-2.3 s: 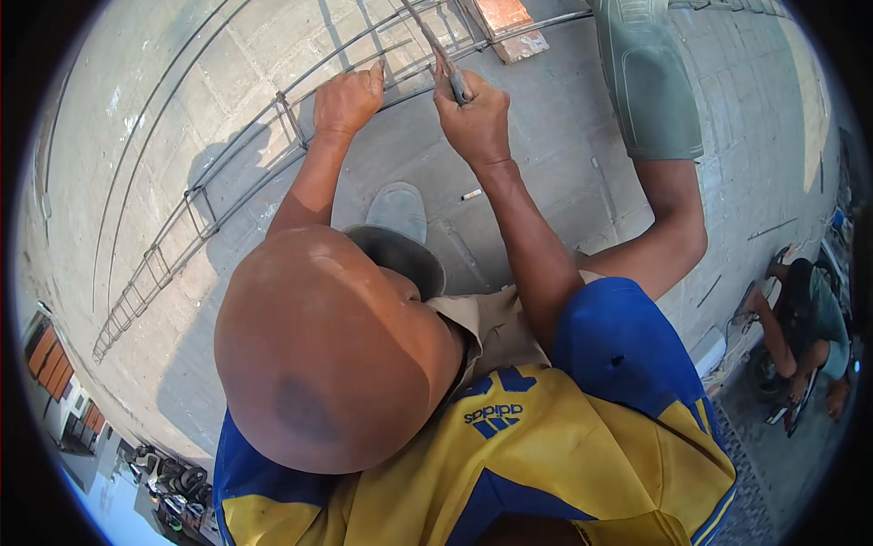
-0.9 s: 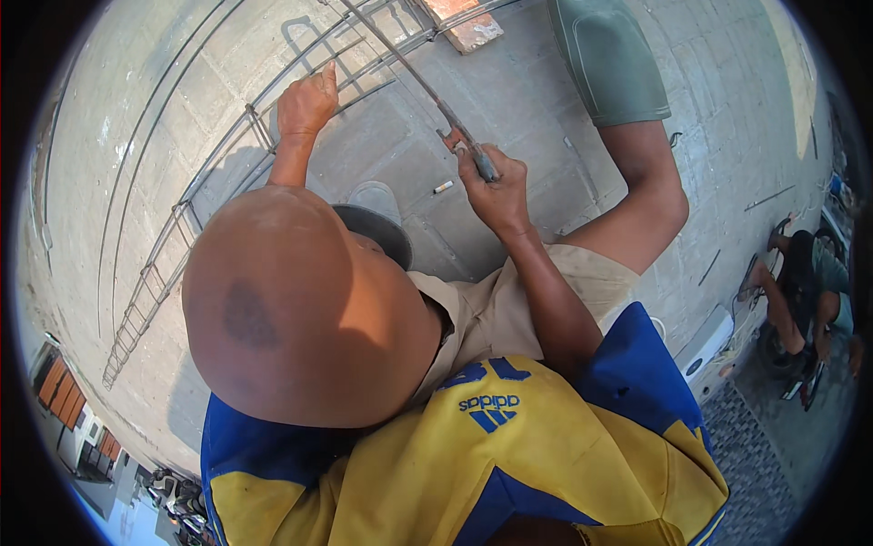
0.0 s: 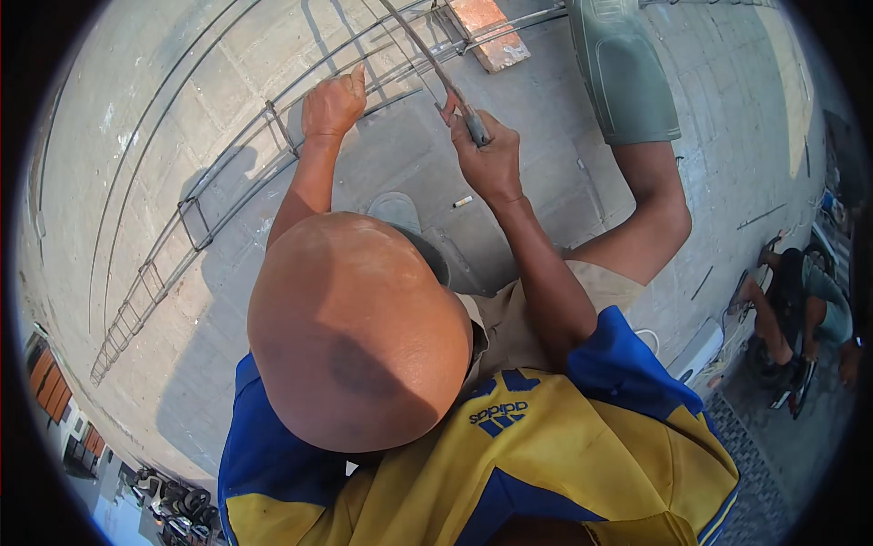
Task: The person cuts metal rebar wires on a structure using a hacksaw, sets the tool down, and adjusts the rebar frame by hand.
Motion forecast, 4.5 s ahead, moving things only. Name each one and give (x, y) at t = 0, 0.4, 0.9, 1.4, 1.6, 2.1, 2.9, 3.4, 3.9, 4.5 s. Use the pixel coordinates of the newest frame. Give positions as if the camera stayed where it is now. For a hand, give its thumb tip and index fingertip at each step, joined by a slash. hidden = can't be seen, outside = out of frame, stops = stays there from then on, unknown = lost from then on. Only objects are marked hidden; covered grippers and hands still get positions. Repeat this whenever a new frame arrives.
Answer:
orange-framed hacksaw: (423, 57) (422, 56) (482, 101) (499, 126) (502, 128) (459, 101) (448, 106) (462, 134) (461, 127) (432, 68)
long rebar cage with square stirrups: (375, 61) (378, 61) (384, 54) (386, 59) (380, 51) (387, 75) (392, 79) (387, 74) (384, 78) (393, 66)
left hand: (368, 67)/(355, 88) (369, 66)/(357, 88) (378, 72)/(357, 87) (371, 86)/(350, 97) (371, 83)/(349, 95) (389, 110)/(368, 123) (413, 101)/(389, 117) (403, 93)/(378, 111) (407, 99)/(386, 112) (396, 99)/(385, 100)
right hand: (464, 122)/(476, 139) (464, 120)/(474, 135) (530, 182)/(534, 193) (534, 218)/(533, 231) (541, 227)/(538, 238) (506, 194)/(509, 207) (495, 194)/(500, 199) (508, 213)/(511, 226) (498, 201)/(504, 213) (475, 144)/(478, 154)

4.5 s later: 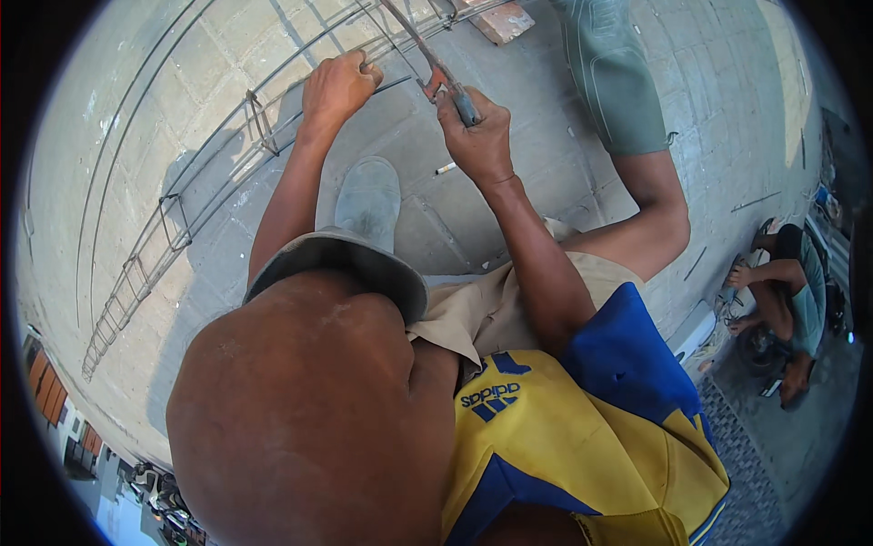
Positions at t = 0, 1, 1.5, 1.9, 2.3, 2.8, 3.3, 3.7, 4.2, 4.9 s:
orange-framed hacksaw: (409, 35) (447, 82) (443, 81) (426, 59) (387, 36) (427, 75) (417, 60) (432, 82) (397, 17) (429, 85)
long rebar cage with square stirrups: (371, 38) (355, 34) (358, 31) (354, 33) (348, 37) (352, 38) (356, 37) (357, 36) (374, 32) (352, 40)
left hand: (374, 70)/(363, 73) (358, 52)/(345, 61) (370, 50)/(351, 57) (367, 52)/(348, 62) (365, 60)/(349, 67) (362, 61)/(345, 68) (368, 62)/(353, 70) (365, 63)/(351, 69) (378, 60)/(362, 67) (360, 69)/(347, 74)
right hand: (455, 112)/(458, 123) (510, 178)/(514, 192) (507, 183)/(513, 193) (484, 160)/(486, 171) (450, 114)/(458, 127) (471, 157)/(474, 167) (460, 137)/(460, 140) (464, 142)/(465, 149) (433, 90)/(444, 103) (470, 168)/(473, 177)

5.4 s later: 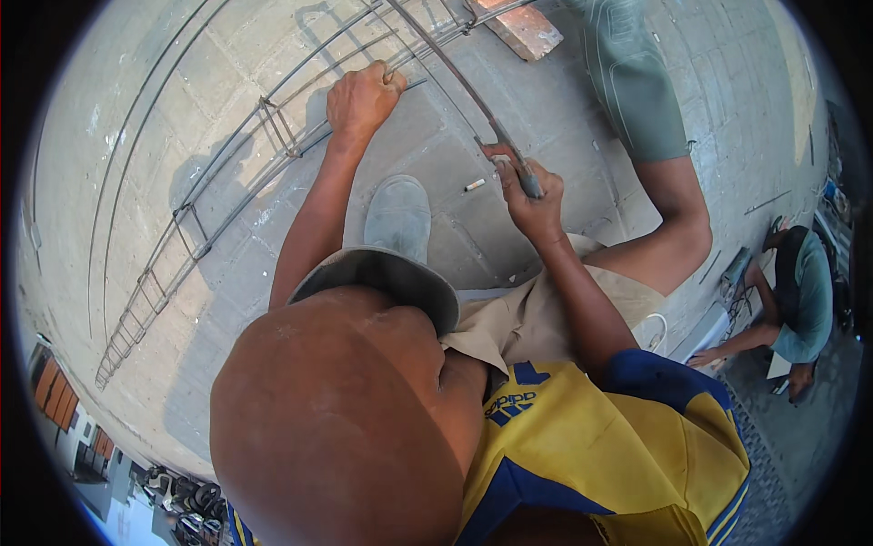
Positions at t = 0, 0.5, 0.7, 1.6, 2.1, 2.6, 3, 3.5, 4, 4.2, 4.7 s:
orange-framed hacksaw: (450, 74) (434, 18) (439, 74) (447, 73) (760, 220) (732, 300) (655, 239) hidden hidden hidden hidden
long rebar cage with square stirrups: (383, 44) (413, 40) (386, 49) (393, 51) (388, 60) (380, 66) (380, 66) (380, 66) (380, 66) (376, 70) (369, 75)
left hand: (397, 71)/(383, 75) (403, 75)/(390, 77) (396, 76)/(383, 80) (402, 84)/(387, 89) (371, 83)/(350, 51) (345, 309)/(308, 212) (305, 214)/(279, 176) (261, 261)/(245, 249) (256, 202)/(243, 195) (261, 184)/(245, 181) (296, 130)/(290, 136)
right hand: (496, 151)/(499, 160) (464, 106)/(475, 121) (481, 151)/(486, 156) (482, 149)/(493, 161) (681, 303)/(692, 302) (692, 306)/(681, 313) (599, 252)/(604, 248) (600, 261)/(618, 244) (606, 130)/(618, 108) (532, 10)/(546, 10) (469, 16)/(480, 26)

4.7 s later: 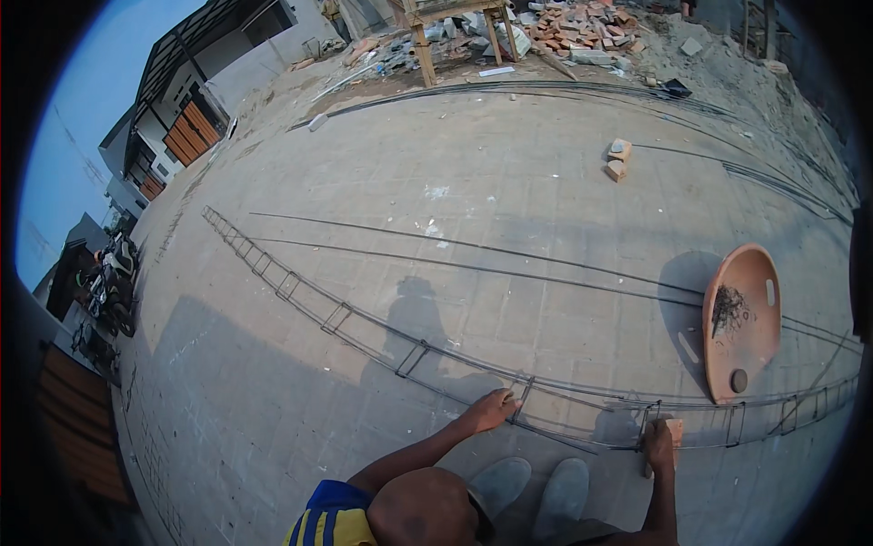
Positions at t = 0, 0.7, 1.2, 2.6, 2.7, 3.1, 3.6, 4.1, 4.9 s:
long rebar cage with square stirrups: (580, 415) (596, 406) (589, 432) (571, 411) (571, 411) (573, 408) (567, 433) (564, 436) (559, 436)
left hand: (519, 398)/(509, 392) (540, 381)/(523, 391) (536, 403)/(523, 417) (462, 353)/(451, 339) (464, 352)/(452, 339) (475, 345)/(463, 330) (458, 368)/(444, 359) (443, 408)/(438, 385) (447, 409)/(429, 367)
right hand: (649, 419)/(648, 428) (696, 409)/(692, 417) (667, 434)/(665, 440) (625, 443)/(625, 461) (624, 444)/(625, 461) (628, 443)/(629, 459) (634, 448)/(630, 464) (692, 457)/(720, 446) (710, 451)/(717, 465)

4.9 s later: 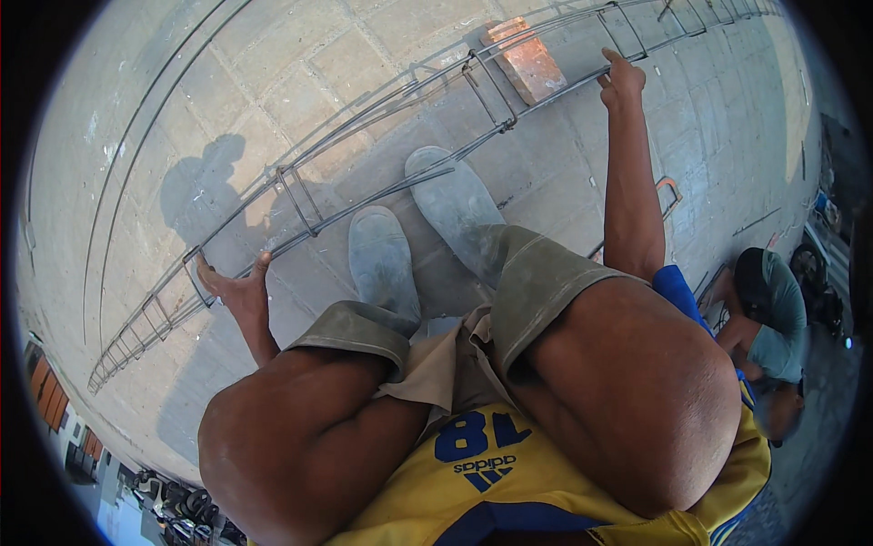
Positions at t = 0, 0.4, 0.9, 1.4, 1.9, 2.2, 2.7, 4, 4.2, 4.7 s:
long rebar cage with square stirrups: (393, 139) (397, 136) (380, 116) (382, 107) (401, 166) (392, 160) (393, 162) (394, 112) (373, 131) (364, 123)
left hand: (261, 250)/(208, 244) (204, 269)/(233, 274) (187, 246)/(187, 242) (220, 245)/(217, 246) (203, 293)/(209, 282) (183, 281)/(173, 256) (159, 257)/(148, 242) (193, 236)/(180, 211) (201, 242)/(188, 219) (221, 236)/(224, 219)
right hand: (602, 47)/(621, 61) (619, 56)/(620, 50) (617, 57)/(626, 55) (613, 12)/(618, 17) (636, 122)/(641, 123) (628, 83)/(634, 69) (608, 36)/(604, 17) (500, 25)/(507, 8) (433, 68)/(424, 26) (557, 12)/outside

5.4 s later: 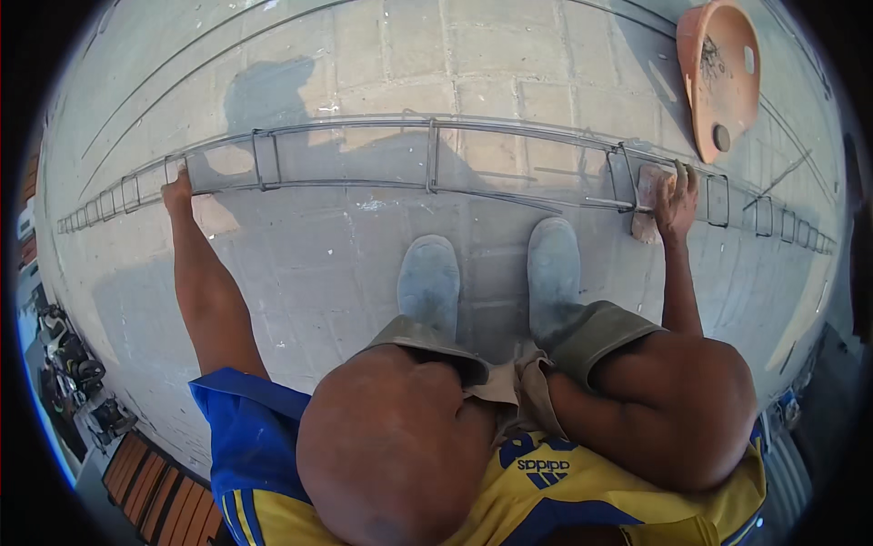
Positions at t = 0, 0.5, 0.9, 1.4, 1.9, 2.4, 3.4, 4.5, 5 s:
orange-framed hacksaw: (664, 354) (664, 354) (664, 354) (664, 354) (664, 354) (664, 354) (664, 354) (671, 254) (623, 241)
long rebar cage with square stirrups: (525, 164) (560, 173) (538, 166) (535, 168) (547, 167) (540, 143) (537, 160) (551, 167) (546, 171)
left hand: (206, 154)/(190, 173) (222, 164)/(238, 169) (194, 169)/(194, 181) (215, 155)/(199, 166) (525, 139)/(519, 121) (534, 113)/(526, 107) (532, 127)/(519, 118) (560, 144)/(567, 138) (570, 151)/(558, 139)
right hand: (669, 182)/(686, 166) (665, 173)/(681, 157) (660, 177)/(678, 164) (642, 168)/(653, 150) (672, 202)/(688, 183) (600, 428)/(636, 421) (602, 386)/(616, 382) (622, 394)/(623, 389) (596, 339)/(594, 339)

